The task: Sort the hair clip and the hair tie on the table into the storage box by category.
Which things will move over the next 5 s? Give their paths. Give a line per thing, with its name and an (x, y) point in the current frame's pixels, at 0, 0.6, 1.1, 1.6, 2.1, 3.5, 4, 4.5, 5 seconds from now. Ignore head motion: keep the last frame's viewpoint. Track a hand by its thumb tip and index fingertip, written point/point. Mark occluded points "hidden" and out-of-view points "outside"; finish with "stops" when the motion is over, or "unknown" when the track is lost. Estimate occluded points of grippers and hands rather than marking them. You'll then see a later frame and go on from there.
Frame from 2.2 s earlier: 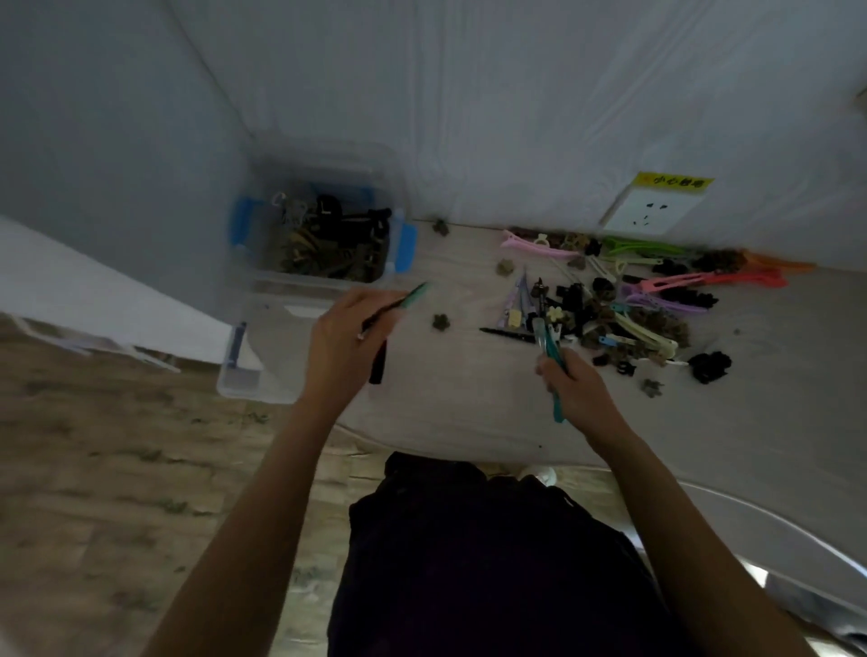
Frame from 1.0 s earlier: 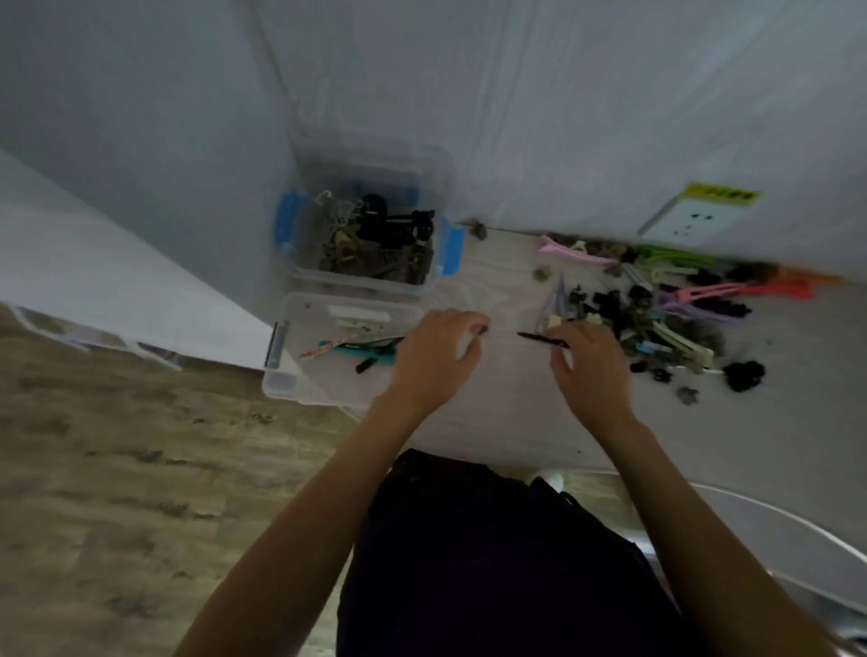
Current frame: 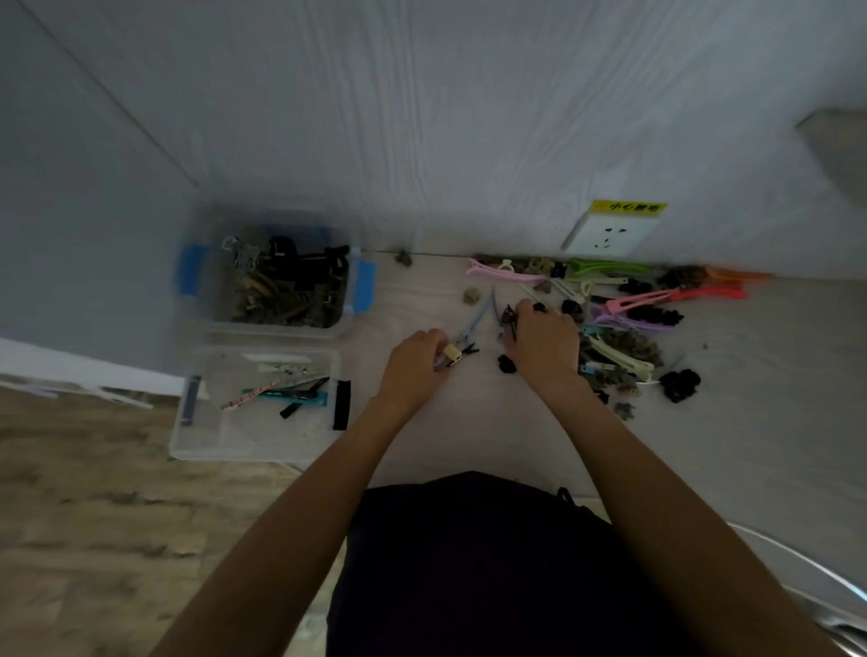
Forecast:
lilac and black hair clips: (463, 341) (464, 316) (479, 311) (459, 314) (331, 344) (259, 435) stops
bunch of dark hair clips: (509, 320) (510, 318) (533, 322) (499, 307) (490, 318) (292, 418) stops
black hair clips: hidden hidden hidden hidden hidden (569, 369) (553, 361) (552, 368) (550, 374)
left hand: (449, 363)/(447, 345) (453, 324)/(451, 318) (470, 317)/(466, 304) (449, 329)/(449, 320) (317, 364)/(311, 341) (556, 366)/(547, 345) (551, 371)/(546, 342) (543, 369)/(536, 356) (540, 385)/(539, 379)
right hand: (511, 323)/(524, 315) (526, 316)/(527, 315) (550, 331)/(547, 317) (498, 314)/(512, 306) (472, 312)/(486, 333) (631, 377)/(629, 359) (645, 359)/(638, 349) (647, 364)/(637, 355) (624, 373)/(628, 364)

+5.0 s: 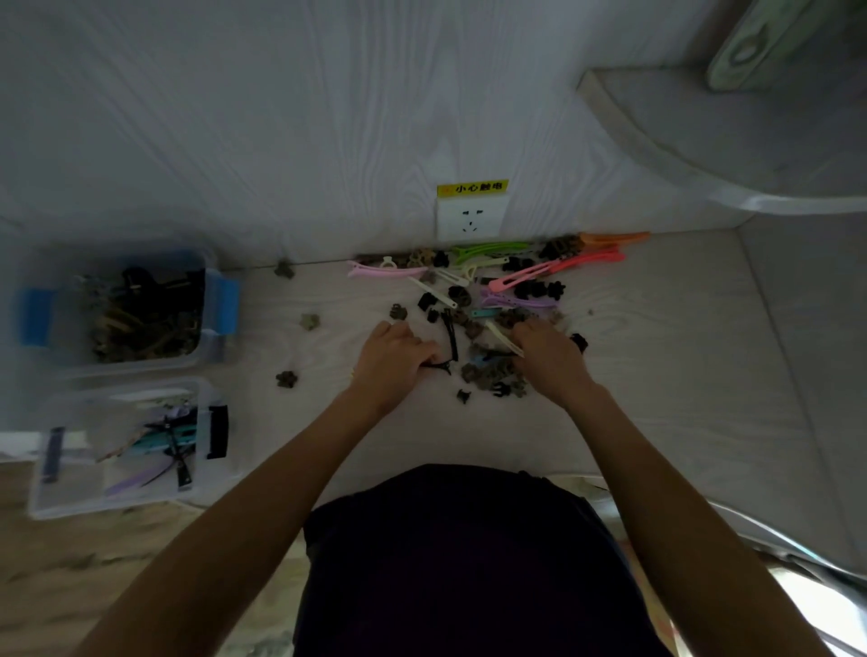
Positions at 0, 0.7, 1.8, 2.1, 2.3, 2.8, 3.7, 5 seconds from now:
black hair clips: (438, 364) (447, 343) (219, 374) (159, 444) (162, 475) stops
bunch of cream, blue and black long clips: (501, 339) (504, 340) (330, 362) (148, 400) (124, 405) (151, 417) stops
light pink long hair clip: (386, 271) (386, 271) (386, 271) (386, 271) (386, 271) (386, 271) (382, 295) (428, 298)
coral pink long hair clip: (522, 276) (522, 276) (522, 276) (522, 276) (522, 276) (522, 276) (471, 302) (481, 254)
green long hair clip: (490, 251) (490, 251) (490, 251) (490, 251) (490, 251) (490, 251) (490, 251) (475, 268)
left hand: (431, 376)/(429, 371) (436, 333)/(448, 322) (203, 375)/(211, 369) (131, 463)/(142, 442) (83, 469)/(105, 466) (230, 365)/(243, 339) (360, 307)/(369, 292) (414, 313)/(408, 301)
right hand: (513, 351)/(518, 341) (518, 354)/(511, 331) (305, 360)/(310, 370) (137, 416)/(155, 412) (138, 409)/(143, 399) (326, 371)/(331, 354) (491, 312)/(492, 298) (492, 266)/(495, 249)

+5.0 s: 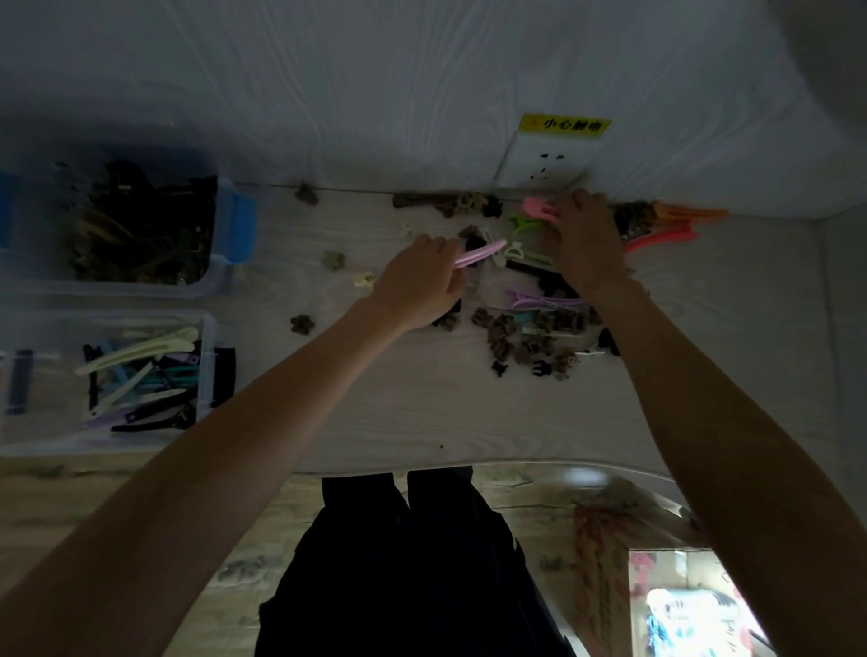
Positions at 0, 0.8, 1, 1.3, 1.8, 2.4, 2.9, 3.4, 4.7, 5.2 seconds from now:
light pink long hair clip: (477, 253) (463, 207) (436, 190) (443, 196) (422, 183) (150, 370) (126, 432) stops
coral pink long hair clip: (540, 209) (535, 232) (540, 227) (533, 248) (518, 243) (248, 290) (115, 336) (125, 331) stops
green long hair clip: (528, 225) (539, 248) (550, 246) (552, 255) (538, 255) (282, 348) (108, 381) (144, 387) stops
white and pale green hair clips: hidden hidden hidden hidden hidden hidden hidden hidden (511, 311) (488, 295)
left hand: (459, 269)/(452, 253) (444, 230)/(440, 214) (411, 207)/(412, 190) (427, 205)/(417, 194) (406, 202)/(401, 193) (137, 393)/(131, 375) (19, 398)/(43, 391) (395, 352)/(405, 328) (499, 324)/(490, 302) (484, 320)/(469, 287)
right hand: (551, 226)/(557, 206) (542, 256)/(553, 232) (548, 255)/(562, 231) (547, 268)/(555, 247) (522, 254)/(539, 249) (221, 351)/(229, 333) (95, 390)/(82, 336) (494, 381)/(492, 365) (569, 289)/(566, 280) (577, 288)/(571, 282)

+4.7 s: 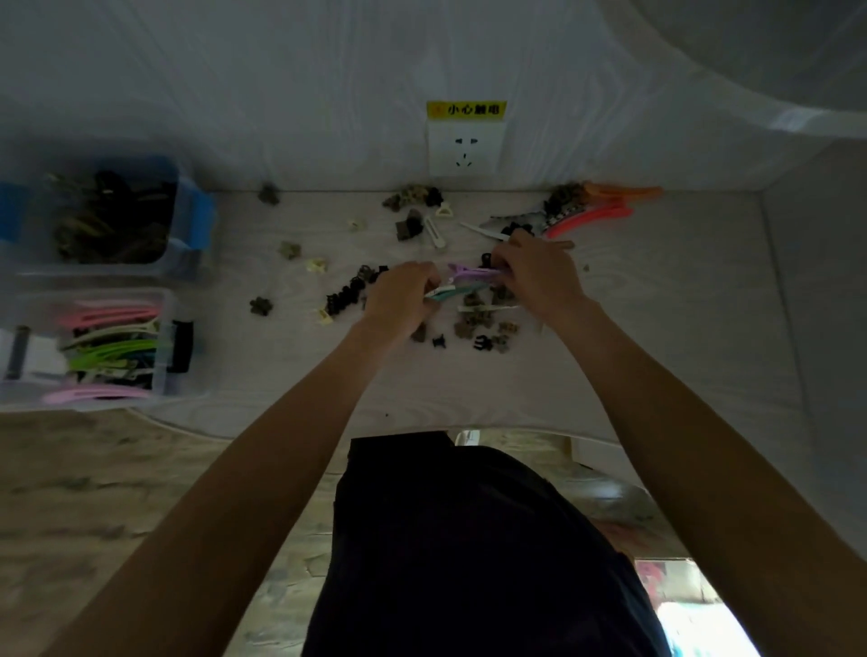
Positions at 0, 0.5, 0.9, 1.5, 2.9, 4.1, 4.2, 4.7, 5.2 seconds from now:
purple long hair clip: (474, 272) (484, 270) (490, 230) (484, 248) (529, 236) (294, 227) (215, 236) (35, 283) (101, 375)
white and pale green hair clips: (451, 289) (426, 273) (441, 252) (421, 252) (466, 244) (124, 292) (87, 319) (100, 369) (100, 369)
left hand: (439, 301)/(432, 282) (421, 295)/(409, 268) (444, 261)/(434, 254) (411, 259)/(404, 249) (459, 246)/(453, 235) (114, 300)/(123, 281) (72, 323)/(79, 307) (71, 373)/(82, 349) (4, 373)/(33, 362)
right hand: (503, 265)/(502, 258) (510, 263)/(508, 259) (521, 241)/(517, 246) (496, 256)/(504, 244) (538, 244)/(548, 243) (296, 239)/(318, 248) (219, 253)/(243, 262) (47, 305)/(86, 304) (74, 342)/(71, 319)

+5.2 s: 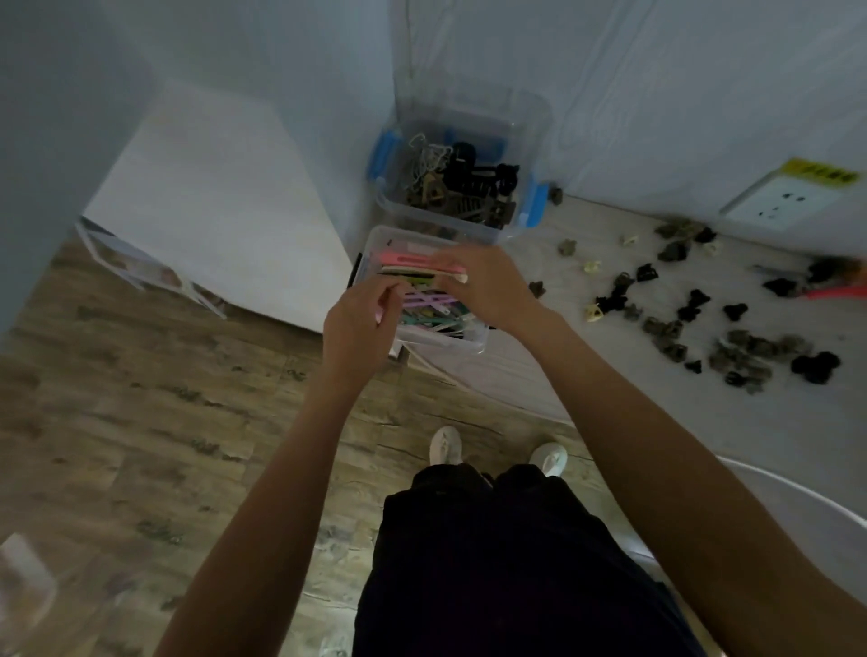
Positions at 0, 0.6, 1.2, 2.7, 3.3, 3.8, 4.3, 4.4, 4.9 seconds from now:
black-and-white patterned hair clips: hidden (783, 274) (783, 274) (797, 272) (735, 286) (757, 280) (798, 286) (790, 298) (777, 279)
red long hair clip: (837, 293) (837, 293) (837, 293) (837, 293) (797, 314) (851, 324) (851, 324) (851, 324) (822, 322)
orange long hair clip: outside outside outside outside (787, 301) (787, 309) (854, 301) (832, 315) (799, 316)
left hand: (397, 287)/(403, 284) (682, 352)/(691, 338) (742, 373)/(740, 345) (781, 274)/(789, 255) (732, 287)/(715, 277) (748, 278)/(735, 271) (787, 301)/(777, 278) (784, 305)/(770, 289) (764, 281)/(747, 271)
right hand: (437, 278)/(430, 258) (784, 397)/(773, 381) (805, 385)/(792, 378) outside (811, 322)/(819, 303) (819, 314)/(819, 302) outside (851, 326)/(847, 313) (803, 330)/(817, 312)

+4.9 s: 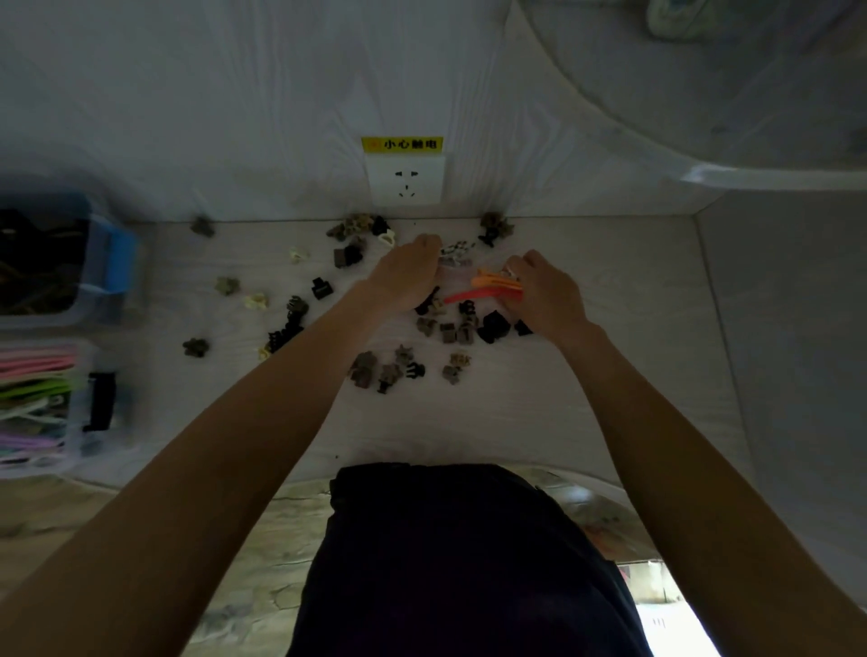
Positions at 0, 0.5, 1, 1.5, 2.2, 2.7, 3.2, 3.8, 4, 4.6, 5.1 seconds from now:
black-and-white patterned hair clips: (455, 252) (381, 262) (230, 297) outside hidden hidden hidden hidden hidden hidden hidden
red long hair clip: (481, 294) (465, 275) (403, 268) (51, 350) outside outside (51, 385) stops
orange long hair clip: (496, 280) (481, 262) (431, 268) (116, 327) outside outside (31, 372) (45, 367) stops
handful of small claw clips: (386, 368) (386, 368) (386, 368) (386, 368) (386, 368) (386, 368) (386, 368) (386, 368) (386, 368) (346, 353) (323, 360)
left hand: (438, 261)/(430, 252) (376, 271)/(367, 268) (232, 309)/(241, 308) outside/(21, 399) outside outside outside (133, 376)/(144, 332) (247, 381)/(227, 322) (315, 385)/(290, 322) (311, 377)/(311, 343)
right hand: (495, 296)/(508, 272) (476, 273)/(487, 257) (410, 280)/(419, 289) (63, 356)/(77, 378) outside/(2, 425) outside (20, 396)/(30, 380) (242, 374)/(242, 354) (379, 410)/(404, 366) (330, 384)/(360, 342) (302, 378)/(322, 349)

